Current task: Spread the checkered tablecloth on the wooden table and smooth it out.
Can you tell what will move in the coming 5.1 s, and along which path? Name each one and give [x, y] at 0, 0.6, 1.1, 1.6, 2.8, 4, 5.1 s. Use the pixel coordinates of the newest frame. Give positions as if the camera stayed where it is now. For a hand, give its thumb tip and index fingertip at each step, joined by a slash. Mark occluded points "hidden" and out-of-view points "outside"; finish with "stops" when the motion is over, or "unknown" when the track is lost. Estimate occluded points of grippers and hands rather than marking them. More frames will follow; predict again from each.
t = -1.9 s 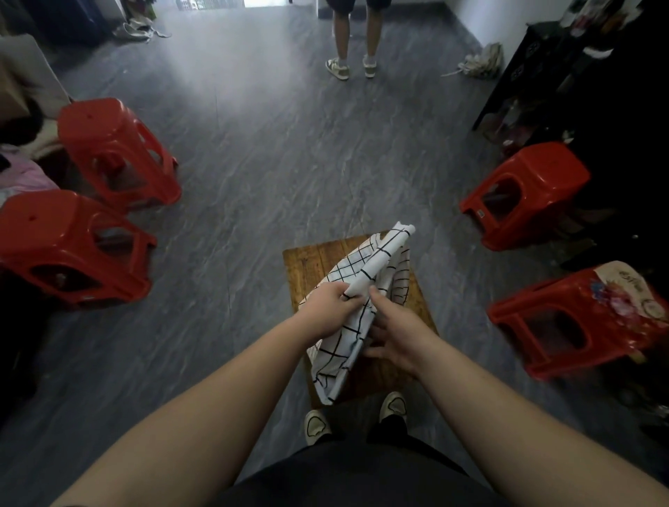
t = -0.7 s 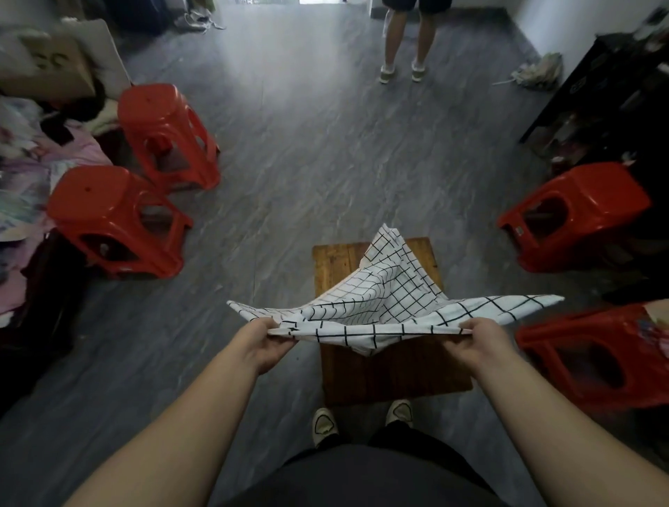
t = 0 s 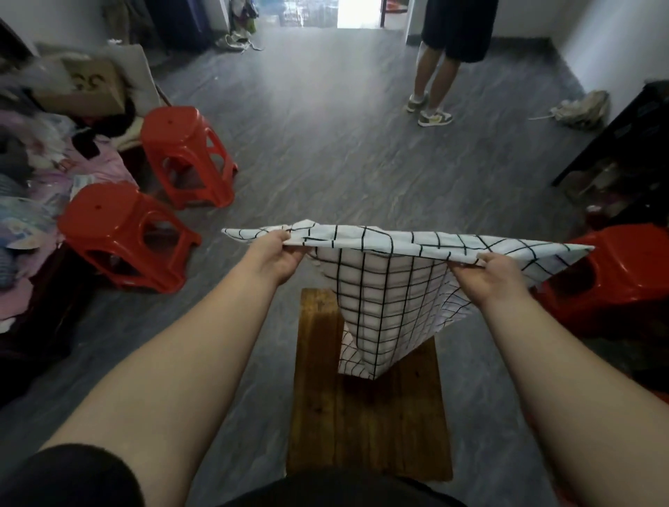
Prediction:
white checkered tablecloth: [389, 282] [378, 182] [364, 180] [371, 257] [369, 411] [369, 415] [387, 395]
left hand: [293, 240]/[302, 228] [281, 134]/[286, 122] [278, 153]/[285, 143] [297, 272]/[300, 263] [288, 481]/[294, 462] outside [432, 485]/[424, 442]
right hand: [474, 259]/[460, 246] [482, 139]/[468, 127] [482, 160]/[468, 146] [457, 276]/[450, 264] [449, 497]/[437, 484] outside [468, 468]/[467, 464]

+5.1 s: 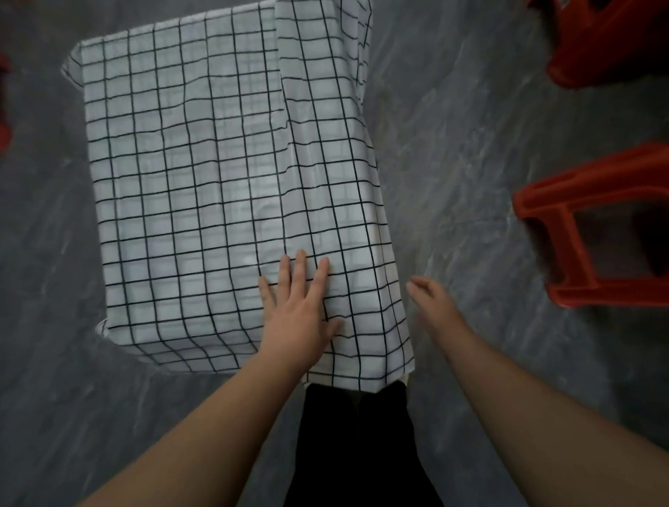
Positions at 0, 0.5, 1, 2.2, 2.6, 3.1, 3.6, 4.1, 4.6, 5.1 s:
white checkered tablecloth: [238, 188] [243, 197] [251, 176] [230, 178] [230, 181] [233, 180] [240, 193] [237, 192] [253, 197] [270, 205]
left hand: [342, 314]/[321, 255] [343, 312]/[324, 256] [347, 314]/[333, 257] [307, 327]/[306, 275] [306, 327]/[301, 273] [306, 312]/[293, 270] [306, 312]/[293, 269] [330, 317]/[335, 261] [358, 308]/[389, 285] [363, 307]/[388, 284]
right hand: [408, 282]/[409, 277] [383, 266]/[366, 270] [423, 287]/[445, 278] [388, 302]/[382, 294] [386, 319]/[397, 287] [384, 306]/[383, 305] [419, 333]/[416, 335] [409, 339]/[418, 306] [415, 341]/[412, 327] [422, 329]/[418, 323]

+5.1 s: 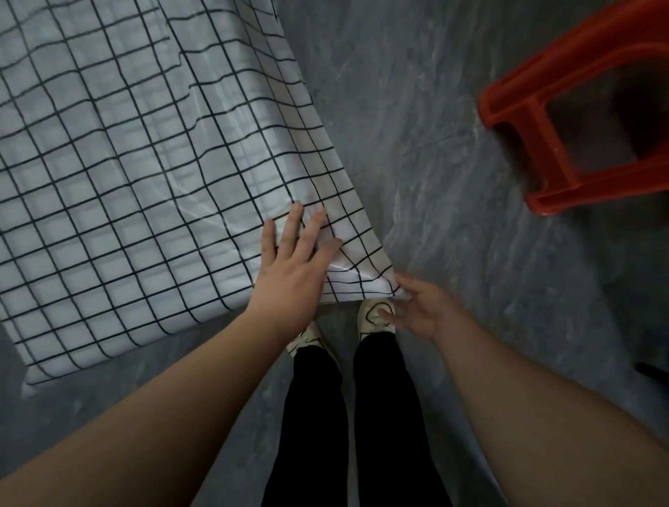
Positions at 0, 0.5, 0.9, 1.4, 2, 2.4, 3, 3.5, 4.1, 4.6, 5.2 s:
white checkered tablecloth: [157, 172] [152, 165] [152, 165] [146, 166] [124, 166] [98, 157] [29, 136] outside [51, 189] [90, 176] [117, 154]
left hand: [312, 270]/[334, 238] [311, 270]/[333, 237] [312, 270]/[331, 241] [313, 269]/[332, 242] [323, 269]/[334, 228] [316, 285]/[334, 235] [159, 352]/[124, 296] outside [52, 383]/[58, 380] [42, 380]/[28, 337] [58, 371]/[77, 357]
right hand: [389, 278]/[385, 272] [396, 295]/[395, 281] [396, 271]/[391, 270] [402, 297]/[395, 294] [348, 270]/[339, 242] [359, 281]/[352, 253] [235, 301]/[204, 244] [36, 368]/[14, 325] [32, 358]/[7, 321] [40, 359]/[9, 320] [39, 361]/[7, 319]

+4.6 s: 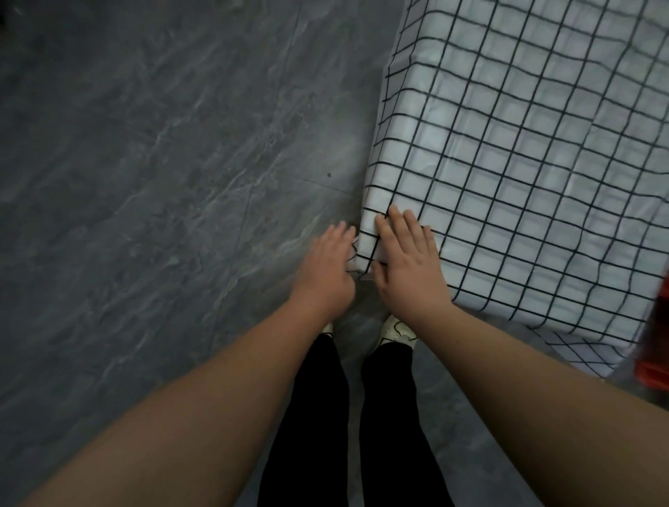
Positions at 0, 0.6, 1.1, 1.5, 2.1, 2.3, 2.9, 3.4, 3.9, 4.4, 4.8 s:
white checkered tablecloth: [533, 167] [543, 159] [542, 140] stops
left hand: [342, 270]/[348, 228] [357, 272]/[363, 268] [413, 227]/[394, 174] [407, 214]/[372, 182] [412, 184]/[390, 144] [411, 169]/[393, 142] [437, 71]/[412, 40] [445, 24]/[425, 13] outside outside [500, 15]/outside
right hand: [378, 261]/[383, 216] [381, 263]/[382, 215] [479, 263]/[495, 223] [510, 279]/[536, 244] [524, 254]/[547, 213] [516, 220]/[539, 178] [536, 118]/[554, 77] [522, 62]/[532, 25] outside outside [608, 99]/[622, 57]

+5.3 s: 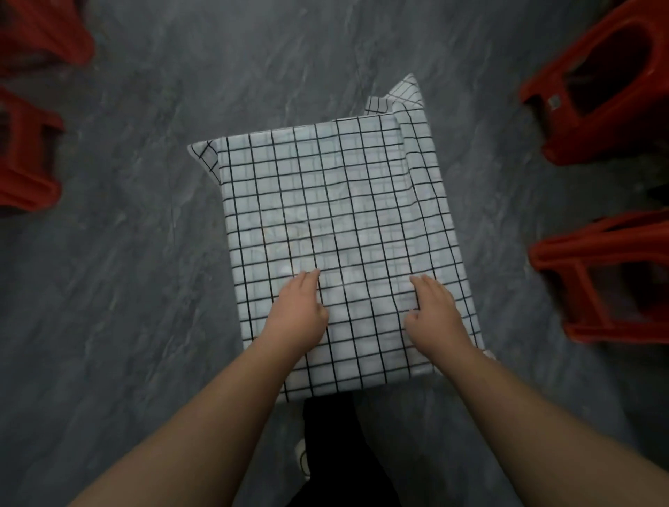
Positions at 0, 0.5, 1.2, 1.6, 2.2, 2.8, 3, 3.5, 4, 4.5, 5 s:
white checkered tablecloth: [343, 249] [343, 249] [343, 249] [343, 249] [343, 249] [322, 234] [316, 238] [319, 233] [326, 242] [334, 230] [335, 243]
left hand: [317, 301]/[311, 266] outside/[367, 448] outside outside [504, 87]/[455, 78] [388, 122]/[378, 101] [386, 125]/[378, 113] [388, 131]/[374, 107] [431, 142]/[392, 133] stops
right hand: [415, 311]/[416, 276] outside/[556, 441] outside outside [583, 41]/[540, 21] [423, 111]/[413, 102] [413, 119]/[409, 117] [442, 118]/[429, 118] [426, 117]/[402, 120] [437, 113]/[407, 102] [423, 109]/[408, 115]

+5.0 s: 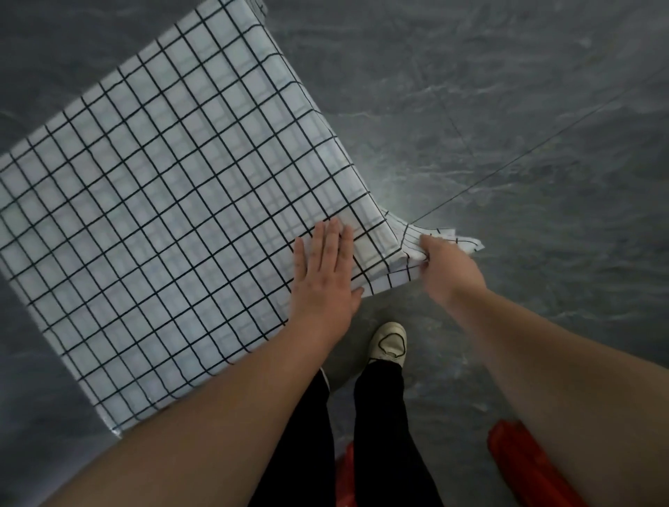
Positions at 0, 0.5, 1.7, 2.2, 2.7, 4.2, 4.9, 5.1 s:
white checkered tablecloth: [183, 214] [204, 224] [186, 224] [187, 217] stops
left hand: [360, 282]/[340, 224] [351, 290]/[327, 233] [313, 311]/[279, 263] [264, 339]/[221, 300] [164, 341]/[126, 311] [215, 348]/[184, 296] [151, 346]/[110, 297] [156, 279]/[120, 231]
right hand: [431, 260]/[420, 242] [430, 258]/[417, 242] [394, 268]/[376, 231] [302, 297]/[289, 255] [251, 286]/[226, 244] [242, 323]/[205, 288] [262, 249]/[225, 209] [189, 250]/[143, 211]

